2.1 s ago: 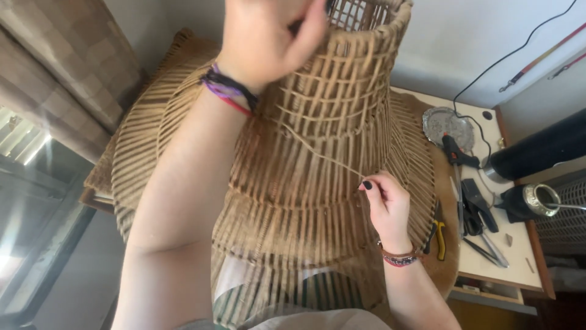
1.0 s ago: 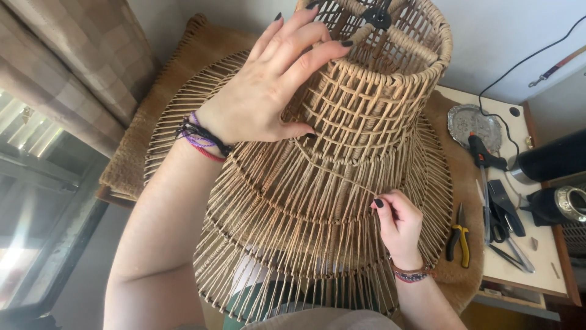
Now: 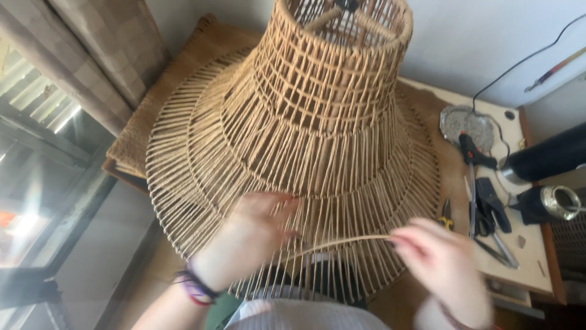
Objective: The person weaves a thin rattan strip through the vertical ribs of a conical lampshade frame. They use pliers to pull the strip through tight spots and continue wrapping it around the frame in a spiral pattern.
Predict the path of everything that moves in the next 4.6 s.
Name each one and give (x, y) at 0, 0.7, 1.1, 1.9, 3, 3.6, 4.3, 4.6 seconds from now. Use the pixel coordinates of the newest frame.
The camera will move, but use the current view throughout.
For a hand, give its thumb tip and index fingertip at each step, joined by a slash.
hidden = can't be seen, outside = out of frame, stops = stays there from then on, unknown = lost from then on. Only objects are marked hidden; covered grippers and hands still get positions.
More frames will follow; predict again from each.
thin rattan strip: (343, 241) (324, 204) (312, 199) (321, 193) (338, 220) (338, 252) (342, 223) (287, 181)
left hand: (291, 240)/(301, 214) (218, 209)/(208, 192) (188, 207)/(187, 191) (219, 211)/(226, 191) (264, 215)/(291, 212) (326, 255)/(344, 217) (319, 229)/(330, 226) (263, 199)/(283, 185)
right hand: (393, 249)/(390, 240) (384, 228)/(379, 224) (400, 228)/(395, 219) (386, 233)/(381, 227) (398, 243)/(394, 238) (353, 249)/(358, 249) (424, 242)/(447, 237) (431, 247)/(457, 234)

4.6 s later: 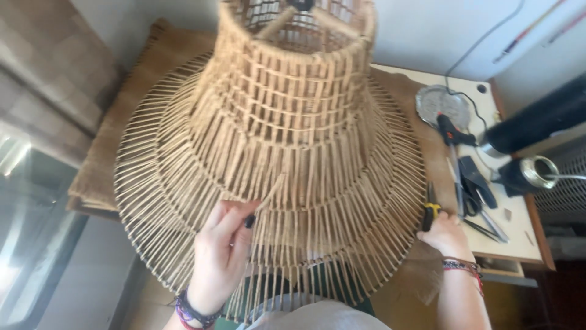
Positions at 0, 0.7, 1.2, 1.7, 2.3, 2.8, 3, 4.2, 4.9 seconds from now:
woven rattan lampshade: (279, 148) (279, 148) (279, 148) (279, 148) (279, 148) (279, 148) (279, 148) (279, 148) (247, 153)
thin rattan strip: (266, 200) (262, 142) (265, 140) (268, 139) (263, 145) (257, 157) (260, 157) (232, 164) (293, 158)
yellow and black pliers: (431, 207) (338, 214) (307, 210) (325, 210) (346, 221) (337, 219) (334, 214) (326, 205) (379, 194)
left hand: (243, 222)/(261, 205) (269, 143)/(267, 135) (284, 152)/(283, 146) (291, 162)/(284, 149) (289, 168)/(287, 166) (287, 171)/(280, 171) (288, 170)/(282, 171) (257, 169)/(248, 172) (256, 97)/(268, 63)
right hand: (419, 233)/(442, 216) (342, 260)/(327, 241) (317, 262)/(290, 238) (335, 252)/(324, 237) (362, 265)/(333, 247) (364, 257)/(331, 249) (360, 252)/(323, 242) (348, 231)/(318, 229) (380, 211)/(382, 196)

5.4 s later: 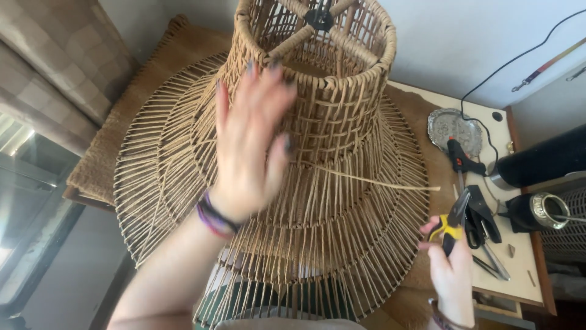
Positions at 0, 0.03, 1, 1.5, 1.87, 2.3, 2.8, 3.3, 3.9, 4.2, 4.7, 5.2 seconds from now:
woven rattan lampshade: (288, 160) (288, 160) (294, 151) (290, 151) (296, 151) (296, 146) stops
thin rattan strip: (366, 180) (366, 180) (370, 161) (378, 167) (359, 161) (329, 152) (314, 152) (326, 147) (344, 153) (338, 156) (328, 156) (325, 155)
yellow and black pliers: (450, 227) (447, 229) (271, 89) (281, 101) (289, 103) (293, 106) (239, 237) (240, 233) (235, 236) (235, 228) stops
left hand: (286, 135)/(299, 98) (291, 156)/(308, 124) (287, 83)/(319, 58) (300, 97)/(327, 59) (287, 108)/(332, 59) (294, 109)/(327, 53) (301, 220)/(319, 192) (297, 220)/(300, 212) (292, 226)/(300, 214) (297, 219)/(298, 220) stops
right hand: (432, 244)/(427, 224) (428, 247)/(423, 228) (424, 169)/(423, 172) (442, 175)/(444, 176) (396, 167)/(399, 171) (349, 152)/(356, 159) (334, 156)/(339, 166) (346, 157)/(348, 160) (378, 155)/(379, 174) (363, 160)/(366, 157) (347, 166)/(352, 162) (351, 164)/(349, 160)

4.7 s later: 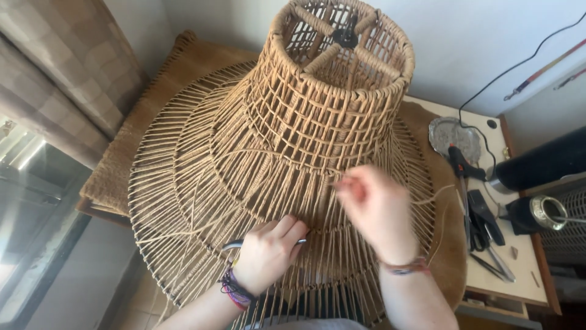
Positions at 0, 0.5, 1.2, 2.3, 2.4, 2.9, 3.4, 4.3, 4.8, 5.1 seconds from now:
thin rattan strip: (336, 174) (331, 172) (376, 171) (383, 171) (353, 174) (345, 177) (367, 151) (330, 171) (376, 168) (363, 167)
right hand: (351, 181)/(356, 177) (355, 179)/(353, 174) (417, 189)/(411, 185) (435, 193)/(425, 196) (387, 187)/(383, 179) (371, 182)/(371, 178) (366, 181)/(368, 177) (364, 197)/(361, 207) (411, 246)/(402, 191) (387, 231)/(377, 178)

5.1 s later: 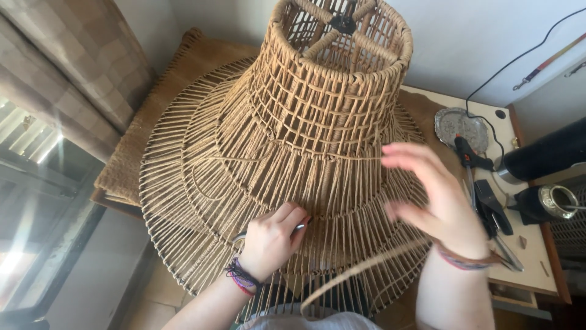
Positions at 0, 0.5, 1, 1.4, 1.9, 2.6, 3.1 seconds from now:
thin rattan strip: (364, 159) (337, 154) (375, 158) (339, 161) (339, 162) (349, 182) (334, 163)
yellow and black pliers: (243, 237) (243, 233) (278, 225) (230, 215) (223, 203) (196, 229) (207, 229)
left hand: (304, 221)/(304, 219) (304, 218)/(303, 216) (288, 219)/(293, 209) (233, 160)/(245, 147) (253, 198)/(259, 210) (247, 185)/(251, 156) (255, 185)/(262, 156)
right hand: (388, 221)/(378, 169) (340, 158)/(357, 167) (409, 163)/(413, 170) (331, 167)/(353, 173) (354, 162)/(377, 191) (376, 197)/(372, 191) (325, 161)/(350, 176)

